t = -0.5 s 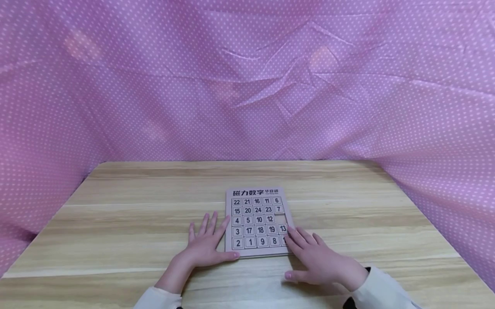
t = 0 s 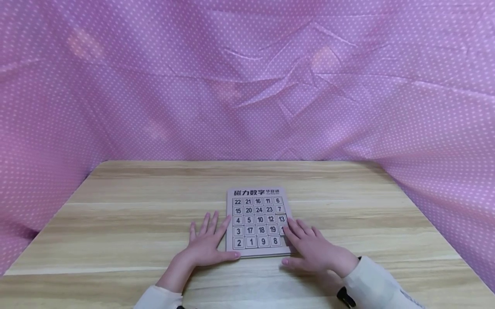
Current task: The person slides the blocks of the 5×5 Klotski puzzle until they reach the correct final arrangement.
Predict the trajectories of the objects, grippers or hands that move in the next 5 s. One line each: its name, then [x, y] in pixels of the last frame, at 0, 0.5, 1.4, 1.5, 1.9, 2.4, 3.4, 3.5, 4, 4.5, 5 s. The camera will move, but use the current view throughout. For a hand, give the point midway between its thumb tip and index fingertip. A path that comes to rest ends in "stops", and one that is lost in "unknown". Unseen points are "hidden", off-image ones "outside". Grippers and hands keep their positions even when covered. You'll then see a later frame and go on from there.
number 4 tile: [238, 221] [238, 221] [238, 221] [238, 221] hidden hidden [238, 231] stops
number 5 tile: [249, 220] [249, 220] [249, 220] [249, 220] hidden hidden [245, 219] [240, 220] stops
number 10 tile: [260, 220] [260, 220] [260, 220] [260, 220] [260, 220] [260, 220] [255, 219] [251, 220] stops
number 12 tile: [271, 219] [271, 219] [271, 219] [271, 219] [271, 219] [271, 219] [266, 218] [262, 219] stops
number 13 tile: [283, 224] [281, 219] [281, 219] [281, 219] [281, 219] [281, 219] [276, 219] [273, 219] stops
number 14 tile: [285, 234] [284, 229] [284, 229] [284, 229] [284, 229] [284, 229] hidden hidden hidden [283, 224] [282, 219]
number 8 tile: [275, 241] hidden hidden hidden hidden hidden hidden hidden hidden [285, 236] [285, 232]
number 2 tile: [239, 243] [239, 243] [251, 243] stops
number 3 tile: [238, 231] [238, 231] [238, 231] [238, 231] [238, 231] [238, 235] [239, 243] stops

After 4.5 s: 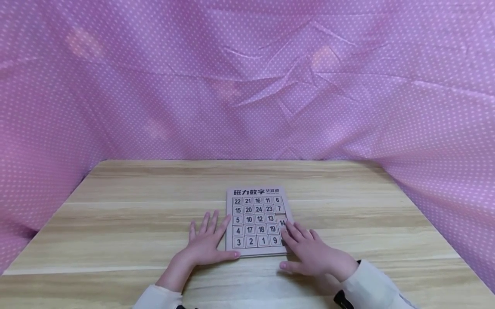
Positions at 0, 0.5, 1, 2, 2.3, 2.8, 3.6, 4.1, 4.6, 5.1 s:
number 4 tile: [238, 231] [238, 231] [238, 231] [239, 233] [239, 237] [240, 243] stops
number 5 tile: [237, 220] [237, 220] [237, 220] [239, 222] [239, 225] [239, 232] stops
number 10 tile: [249, 220] [249, 220] [249, 220] hidden hidden hidden [247, 221] [238, 220] stops
number 12 tile: [260, 219] [260, 219] [260, 219] hidden hidden hidden [258, 220] [249, 219] stops
number 13 tile: [271, 218] [271, 218] [271, 218] [271, 218] [271, 218] [271, 218] [269, 220] [260, 219] stops
number 14 tile: [282, 223] [281, 218] [281, 218] [281, 218] [281, 218] [281, 218] [279, 219] [275, 219] [271, 218] [271, 218]
number 8 tile: [285, 234] [285, 231] [284, 228] [284, 228] [284, 228] [284, 228] [284, 228] [284, 228] [284, 228] [283, 223]
number 9 tile: [275, 240] [275, 240] [275, 240] [275, 240] [275, 240] [275, 240] [275, 240] [281, 237] [285, 235] [287, 234]
number 3 tile: [239, 242] [239, 242] [237, 240] hidden hidden hidden [255, 243] stops
right hand: [276, 246] [263, 244] [234, 257] [233, 238] [232, 238] [238, 244] [275, 229] unknown

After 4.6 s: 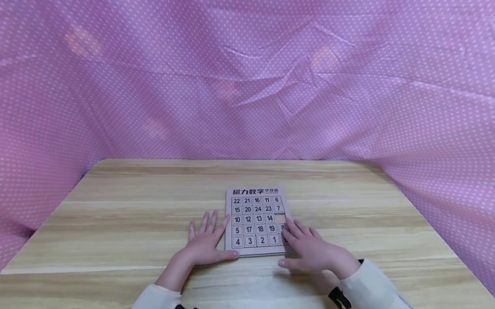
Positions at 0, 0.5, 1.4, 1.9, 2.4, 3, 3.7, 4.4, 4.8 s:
number 4 tile: [237, 241] [237, 241] [236, 239] [242, 239] [248, 238] stops
number 8 tile: [283, 227] [282, 222] [280, 217] [280, 217] [280, 217] [280, 217] hidden hidden hidden
number 20 tile: [247, 209] [247, 209] [247, 209] [247, 209] [247, 209] [247, 209] [247, 209] [236, 208] [235, 207]
number 24 tile: [258, 209] [258, 209] [258, 209] [258, 209] [258, 209] [258, 209] [258, 209] [246, 208] [246, 207]
number 23 tile: [268, 209] [268, 209] [268, 209] [268, 209] [268, 209] [268, 209] [262, 208] [256, 207] [256, 207]
number 7 tile: [278, 208] [278, 208] [278, 208] [278, 208] [278, 208] [278, 208] [273, 207] [266, 207] [266, 207]
right hand: [276, 244] [278, 245] [234, 256] unknown

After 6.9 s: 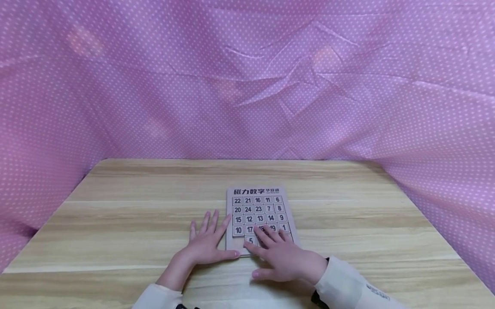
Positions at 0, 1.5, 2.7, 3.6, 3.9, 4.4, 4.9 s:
number 10 tile: [238, 230] [238, 230] [238, 230] [238, 230] [238, 230] [238, 230] [241, 243]
number 8 tile: [279, 208] [279, 208] [269, 208] stops
number 1 tile: [284, 227] [284, 227] [284, 227] [284, 227] [283, 225] [283, 221] [282, 217]
number 15 tile: [238, 220] [238, 231] stops
number 20 tile: [237, 209] [237, 220] stops
number 24 tile: [248, 209] [248, 209] [238, 209] stops
number 7 tile: [269, 209] [269, 209] [259, 208] stops
right hand: [243, 258] [235, 234] [262, 219] unknown

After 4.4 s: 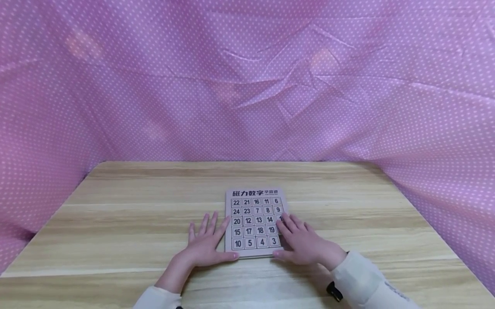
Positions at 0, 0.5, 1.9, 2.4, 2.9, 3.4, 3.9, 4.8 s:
number 10 tile: [238, 244] [238, 244] hidden hidden hidden [252, 245] stops
number 8 tile: [268, 210] [268, 210] [268, 210] [268, 210] [268, 210] [268, 210] [258, 210] [257, 211]
number 9 tile: [278, 209] [278, 209] [278, 209] [278, 209] [278, 209] [279, 211] [269, 210] [268, 210]
number 15 tile: [237, 232] [237, 232] [237, 232] [238, 238] [238, 244] stops
number 20 tile: [237, 221] [237, 221] [237, 221] [237, 227] [237, 233] stops
number 23 tile: [247, 211] [247, 211] [247, 211] [247, 211] [247, 211] [247, 211] [237, 211] [236, 212]
number 7 tile: [258, 210] [258, 210] [258, 210] [258, 210] [258, 210] [258, 210] [248, 210] [247, 211]
right hand: [269, 238] [233, 256] [233, 232] unknown

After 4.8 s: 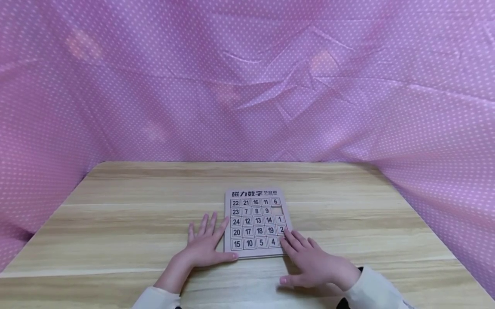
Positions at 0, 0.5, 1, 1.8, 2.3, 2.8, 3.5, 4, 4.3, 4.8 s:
number 15 tile: [237, 244] [237, 244] [237, 244] [247, 247] [254, 249] stops
number 24 tile: [236, 221] [236, 221] [236, 221] [236, 221] [236, 221] [236, 221] [239, 230] [241, 238] stops
number 23 tile: [236, 212] [236, 212] [236, 212] [236, 212] [236, 212] [236, 212] [238, 220] [240, 227] stops
number 22 tile: [236, 203] [236, 203] [236, 203] [236, 203] [236, 203] hidden hidden [239, 217] stops

